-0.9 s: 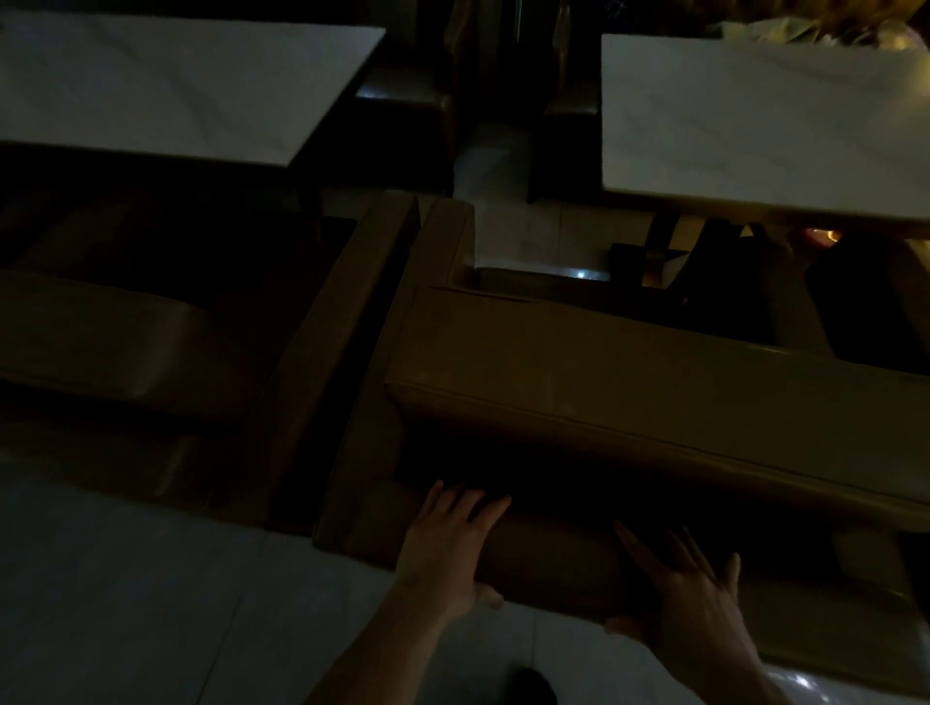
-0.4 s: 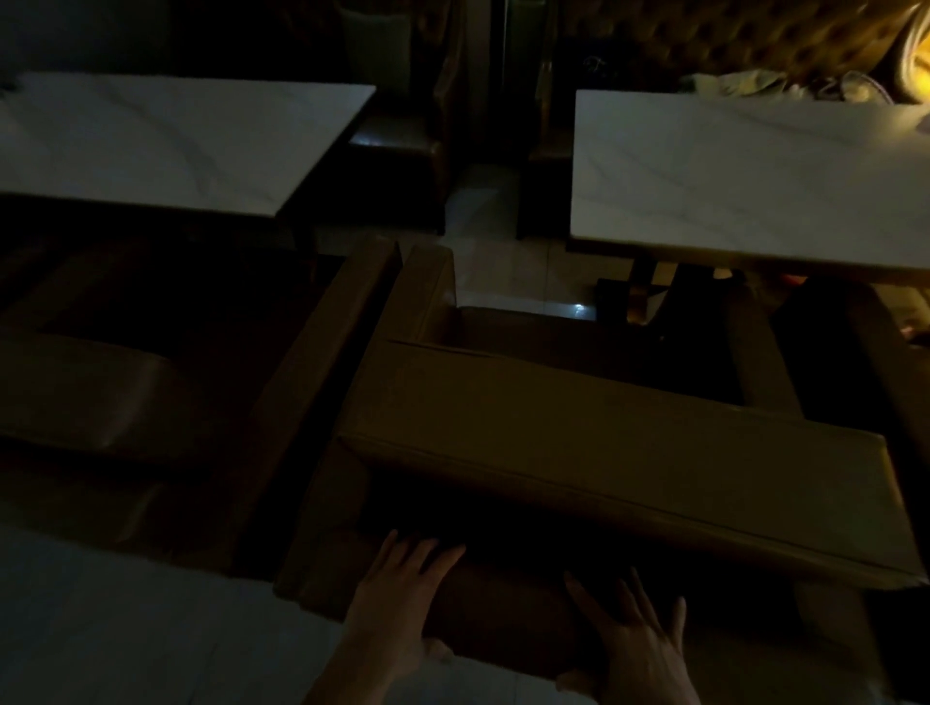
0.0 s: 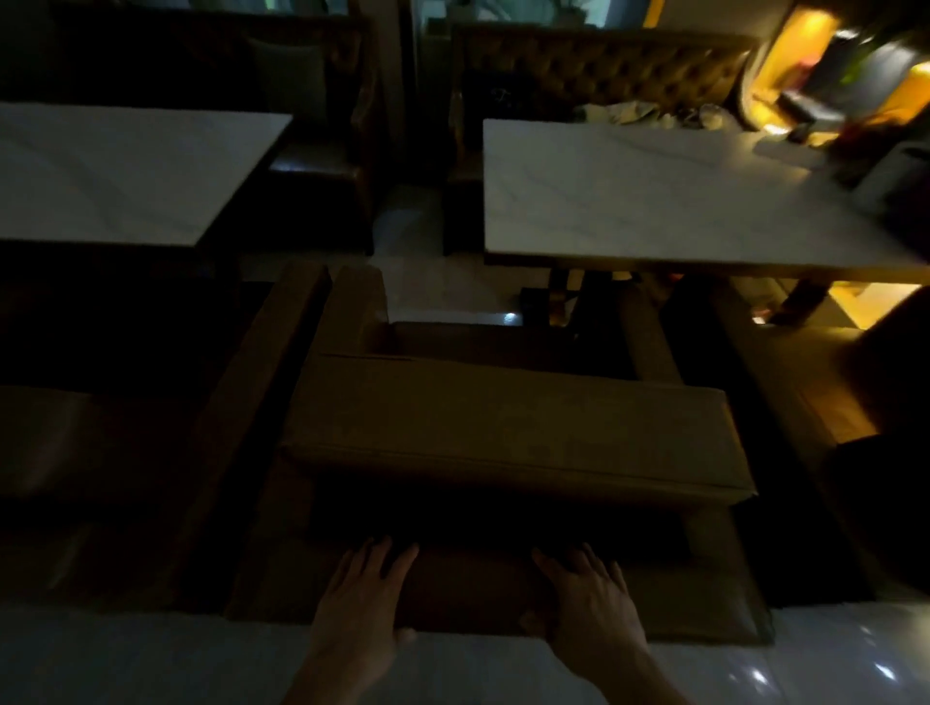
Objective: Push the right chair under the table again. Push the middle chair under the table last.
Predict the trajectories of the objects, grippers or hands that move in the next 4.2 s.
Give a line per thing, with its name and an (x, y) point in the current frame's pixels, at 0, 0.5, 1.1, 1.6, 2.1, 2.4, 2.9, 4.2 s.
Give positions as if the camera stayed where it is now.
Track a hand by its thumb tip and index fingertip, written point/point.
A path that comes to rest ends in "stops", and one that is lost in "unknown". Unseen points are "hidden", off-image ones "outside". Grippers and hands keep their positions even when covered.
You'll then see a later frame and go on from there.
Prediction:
brown leather armchair: (857, 429) (857, 429) (857, 429) (857, 429) (857, 429) (857, 429) (898, 450) (900, 501)
left hand: (421, 620)/(415, 530) (597, 693)/(574, 575) outside outside outside outside outside outside
right hand: (518, 612)/(533, 532) outside/(748, 625) outside outside outside outside outside outside

